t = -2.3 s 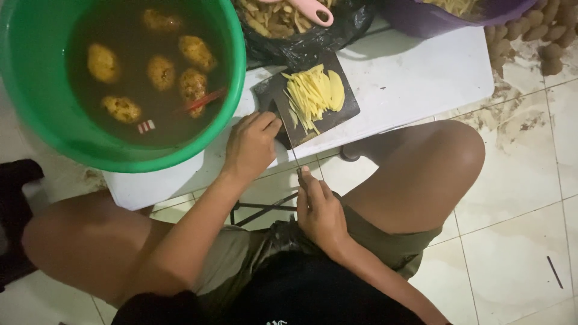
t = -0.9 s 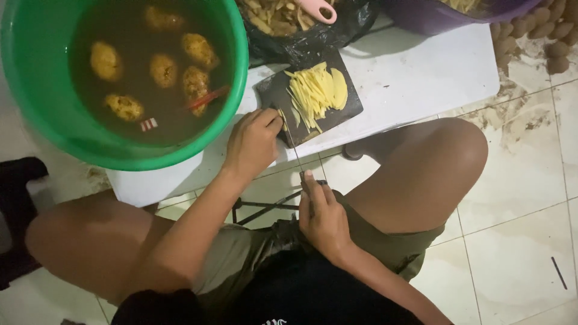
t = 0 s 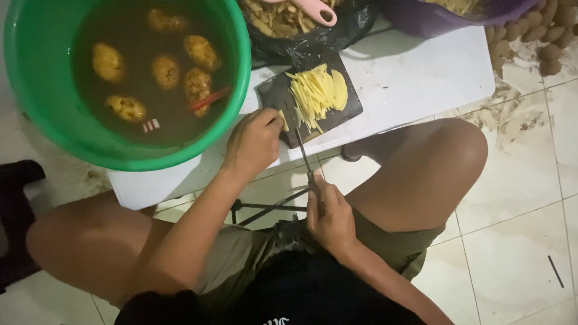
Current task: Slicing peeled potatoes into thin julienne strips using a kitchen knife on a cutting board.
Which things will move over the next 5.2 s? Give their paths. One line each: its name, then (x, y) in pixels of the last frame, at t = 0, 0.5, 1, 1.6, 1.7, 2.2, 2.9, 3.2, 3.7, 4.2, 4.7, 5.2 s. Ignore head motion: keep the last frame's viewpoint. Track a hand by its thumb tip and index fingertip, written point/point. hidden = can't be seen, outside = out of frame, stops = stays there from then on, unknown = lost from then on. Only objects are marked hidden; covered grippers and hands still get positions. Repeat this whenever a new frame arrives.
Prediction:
right hand: (312, 196)/(314, 181) (307, 199)/(308, 179) (305, 191)/(306, 171) (310, 197)/(310, 180) (309, 197)/(310, 175) (307, 197)/(306, 175) (313, 197)/(316, 181) (309, 198)/(309, 180) (304, 198)/(304, 180) (305, 193)/(303, 173) (313, 194)/(315, 176) (309, 198)/(308, 178)

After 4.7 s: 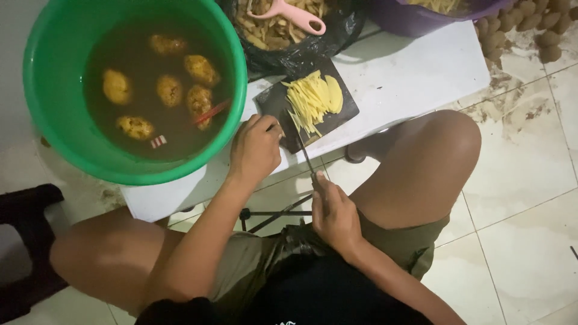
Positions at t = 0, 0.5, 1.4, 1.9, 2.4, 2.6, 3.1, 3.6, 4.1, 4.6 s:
right hand: (317, 196)/(317, 178) (313, 200)/(311, 180) (313, 198)/(312, 179) (307, 199)/(304, 182) (307, 196)/(303, 179) (311, 200)/(309, 185) (313, 201)/(310, 185) (312, 202)/(308, 183) (320, 201)/(318, 187) (322, 184)/(319, 169)

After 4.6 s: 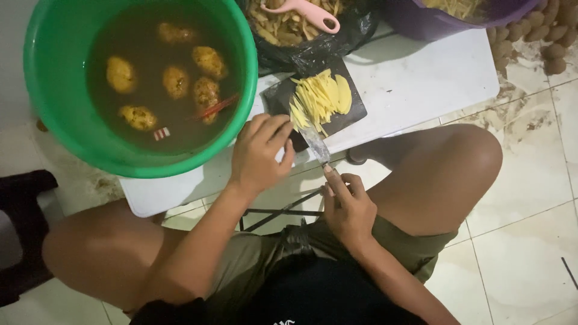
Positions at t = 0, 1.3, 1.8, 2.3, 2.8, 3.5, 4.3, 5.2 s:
kitchen knife: (317, 146) (325, 144) (319, 154) (352, 142) (424, 126) (411, 130) (307, 161) (326, 145)
broad potato slice: (343, 94) (343, 94) (343, 94) (343, 94) (345, 101) (351, 96) (266, 126) (295, 121)
left hand: (289, 139)/(294, 125) (295, 132)/(292, 103) (298, 136)/(302, 111) (292, 119)/(299, 104) (334, 84)/(340, 89) (337, 91)/(337, 94) (273, 132)/(269, 131) (290, 124)/(288, 120)
right hand: (328, 186)/(326, 170) (337, 181)/(339, 159) (333, 186)/(332, 168) (368, 181)/(367, 160) (433, 176)/(434, 157) (423, 178)/(423, 158) (331, 193)/(330, 176) (344, 181)/(346, 162)

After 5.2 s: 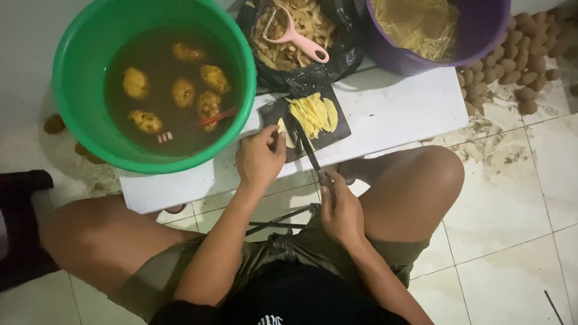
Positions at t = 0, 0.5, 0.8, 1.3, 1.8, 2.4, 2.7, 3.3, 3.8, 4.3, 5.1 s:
kitchen knife: (311, 155) (316, 154) (329, 148) (306, 157) (304, 159) (303, 158) (303, 158) (303, 160) (308, 169) (311, 159) (300, 156)
left hand: (280, 135)/(278, 132) (285, 143)/(284, 135) (285, 143)/(284, 134) (288, 150)/(284, 134) (283, 138)/(283, 131) stops
right hand: (325, 188)/(328, 172) (324, 187)/(329, 169) (335, 184)/(342, 167) (316, 194)/(322, 177) (315, 192)/(317, 173) (312, 191)/(313, 171) (311, 190)/(309, 172) (313, 192)/(310, 176) (320, 209)/(319, 192) (320, 195)/(320, 181) (312, 191)/(310, 178)

